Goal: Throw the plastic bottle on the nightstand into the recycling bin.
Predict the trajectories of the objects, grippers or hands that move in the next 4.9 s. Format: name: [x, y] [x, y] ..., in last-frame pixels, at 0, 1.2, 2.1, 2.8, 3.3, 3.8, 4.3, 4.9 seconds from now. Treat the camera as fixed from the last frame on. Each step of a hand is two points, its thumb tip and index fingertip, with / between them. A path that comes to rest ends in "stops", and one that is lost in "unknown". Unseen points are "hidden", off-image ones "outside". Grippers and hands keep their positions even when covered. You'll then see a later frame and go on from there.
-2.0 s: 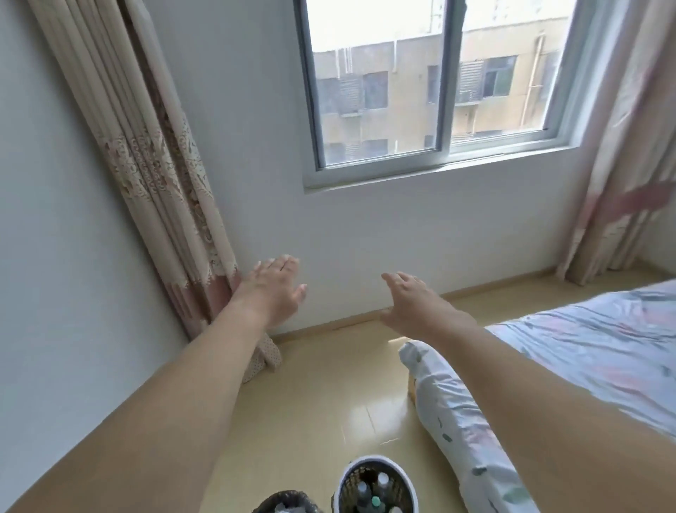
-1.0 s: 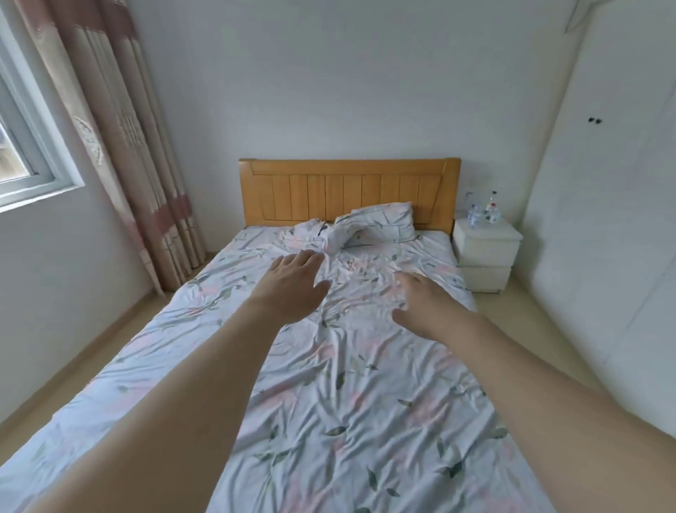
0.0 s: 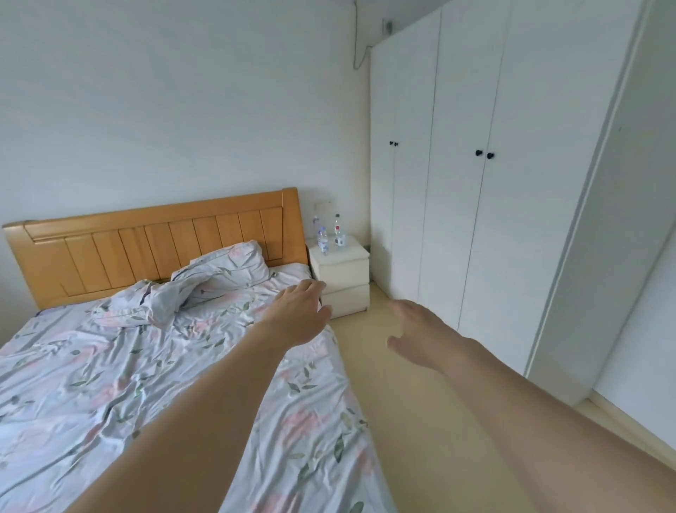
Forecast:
clear bottle with blue cap and pale label: [323, 241] [323, 241] [323, 241] [323, 241] [326, 241] [324, 230] [299, 226] [317, 268]
pale blue bottle with light blue cap: [340, 239] [340, 239] [340, 239] [340, 239] [342, 239] [333, 227] [300, 221] [304, 259]
left hand: [329, 303]/[324, 282] [414, 203]/[406, 194] [365, 181]/[361, 179] [329, 200]/[326, 199] [326, 226]/[324, 227] [321, 213]/[317, 214] [300, 206]/[295, 208] [324, 235]/[316, 238]
right hand: [390, 335]/[389, 298] [454, 208]/[447, 199] [393, 185]/[389, 180] [350, 200]/[348, 199] [341, 224]/[340, 224] [331, 212]/[331, 211] [305, 204]/[302, 205] [309, 230]/[302, 232]

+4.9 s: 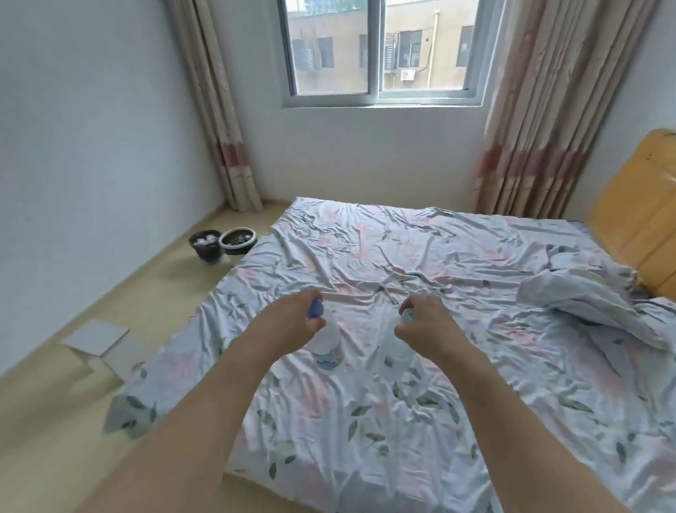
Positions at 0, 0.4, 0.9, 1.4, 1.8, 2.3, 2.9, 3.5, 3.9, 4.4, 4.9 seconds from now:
clear bottle with blue cap and pale label: [324, 337] [221, 309] [124, 266] [24, 249] [60, 226] [101, 193] [155, 173] [198, 186] [226, 229] [233, 251] hidden
pale blue bottle with light blue cap: [396, 348] [259, 298] [155, 254] [54, 241] [72, 217] [106, 190] [156, 163] [204, 179] [232, 216] [236, 225] [229, 236]
left hand: [324, 318]/[320, 300] [202, 283]/[199, 273] [93, 236]/[90, 232] outside [22, 201]/[22, 198] [72, 169]/[73, 166] [137, 151]/[138, 149] [187, 165]/[190, 165] [220, 212]/[221, 212] [225, 235]/[230, 235] [225, 236]/[230, 237]
right hand: [404, 324]/[402, 310] [254, 276]/[255, 266] [146, 233]/[148, 226] [44, 224]/[50, 218] [65, 206]/[72, 201] [105, 180]/[110, 176] [158, 158]/[161, 155] [206, 175]/[209, 174] [231, 214]/[233, 214] [235, 223]/[237, 223] [228, 234]/[230, 233]

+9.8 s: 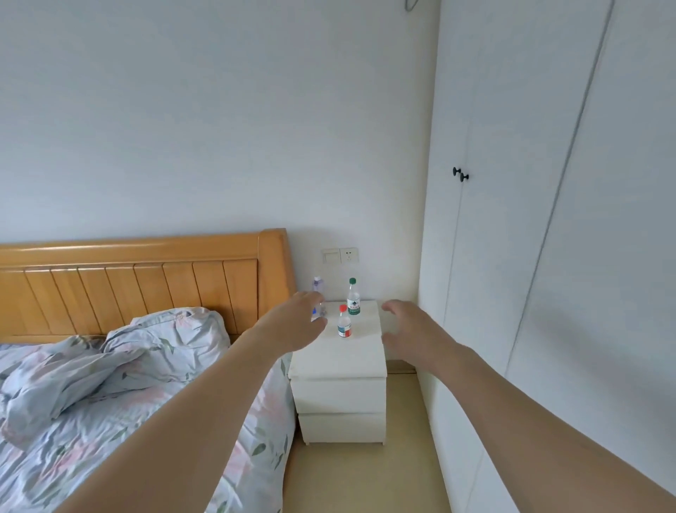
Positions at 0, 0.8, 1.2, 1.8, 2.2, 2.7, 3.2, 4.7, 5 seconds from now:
tall purple-tinted bottle with white cap: [318, 296] [318, 296] [324, 295] [317, 277] [246, 279] outside hidden hidden hidden
bottle with green cap and green-white label: [353, 297] [353, 297] [352, 297] [344, 274] [279, 261] [64, 400] outside hidden hidden
left hand: [325, 316]/[324, 297] [313, 249]/[312, 244] [320, 271]/[321, 266] [308, 257]/[307, 256] [247, 244]/[240, 245] outside unknown
right hand: [385, 332]/[381, 303] [356, 256]/[355, 249] [348, 274]/[348, 267] [337, 253]/[340, 250] [277, 237]/[280, 233] [53, 365]/[64, 354] unknown

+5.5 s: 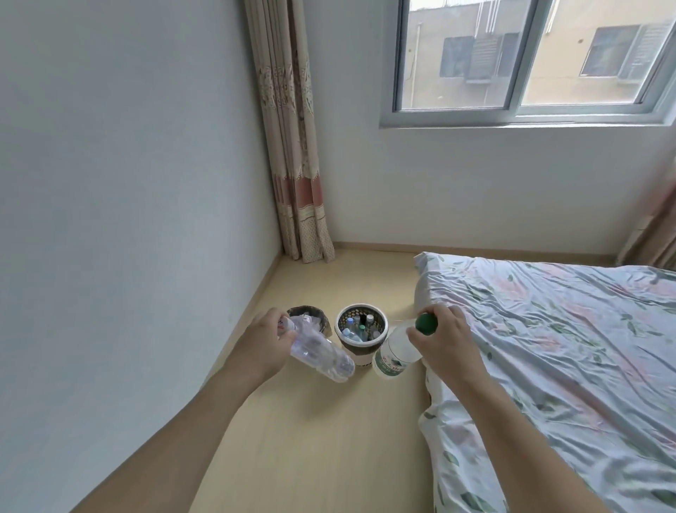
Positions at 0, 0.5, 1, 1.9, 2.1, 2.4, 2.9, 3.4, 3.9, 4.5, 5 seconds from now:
tall purple-tinted bottle with white cap: [318, 350] [337, 270] [344, 270] [360, 332] [363, 333] [363, 333] hidden hidden hidden hidden hidden
bottle with green cap and green-white label: [400, 348] [385, 253] [377, 257] [362, 314] [366, 314] [366, 314] hidden hidden hidden hidden hidden
left hand: [290, 329]/[289, 323] [319, 241]/[319, 240] [337, 239]/[336, 240] [347, 300]/[344, 302] [344, 278]/[343, 280] [358, 239]/[358, 240] [440, 203]/[445, 201] [644, 240]/[671, 237] outside unknown
right hand: [412, 328]/[419, 315] [390, 234]/[392, 226] [382, 237]/[381, 233] [361, 292]/[361, 289] [365, 270]/[365, 267] [383, 235]/[386, 230] [454, 215]/[467, 209] [648, 297]/outside unknown

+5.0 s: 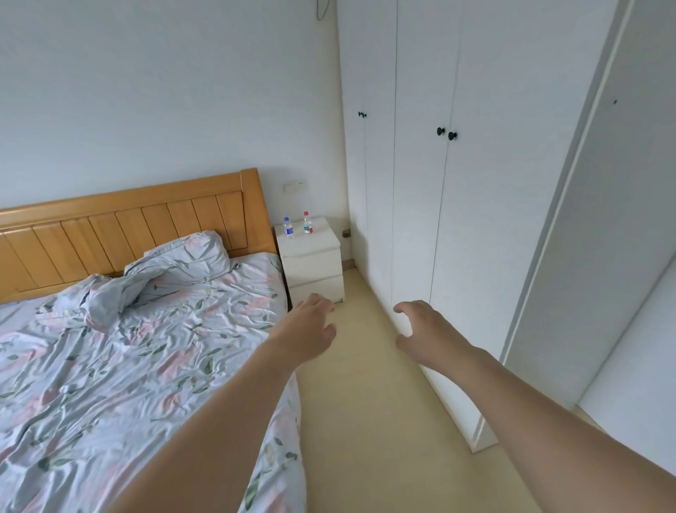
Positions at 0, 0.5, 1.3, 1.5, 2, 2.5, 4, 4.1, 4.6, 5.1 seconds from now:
small bottle with blue cap and dark blue label: [287, 227] [287, 227] [287, 227] [287, 227] [287, 227] [291, 227] [224, 228] [224, 241] [270, 335] outside
small bottle with red cap: [307, 223] [307, 223] [307, 223] [307, 223] [307, 223] [308, 223] [232, 220] [228, 232] [241, 311] [201, 477]
left hand: [334, 321]/[332, 305] [321, 269]/[318, 262] [291, 191]/[289, 187] [295, 184]/[293, 182] [288, 187]/[287, 187] [288, 213]/[288, 211] [229, 204]/[223, 206] [230, 213]/[222, 215] [274, 289]/[269, 295] [250, 461]/[236, 486]
right hand: [400, 334]/[395, 305] [372, 267]/[365, 249] [320, 190]/[318, 182] [324, 178]/[322, 172] [316, 181]/[314, 178] [305, 205]/[305, 204] [234, 195]/[233, 194] [232, 204]/[227, 205] [243, 266]/[238, 270] [198, 417]/[186, 429]

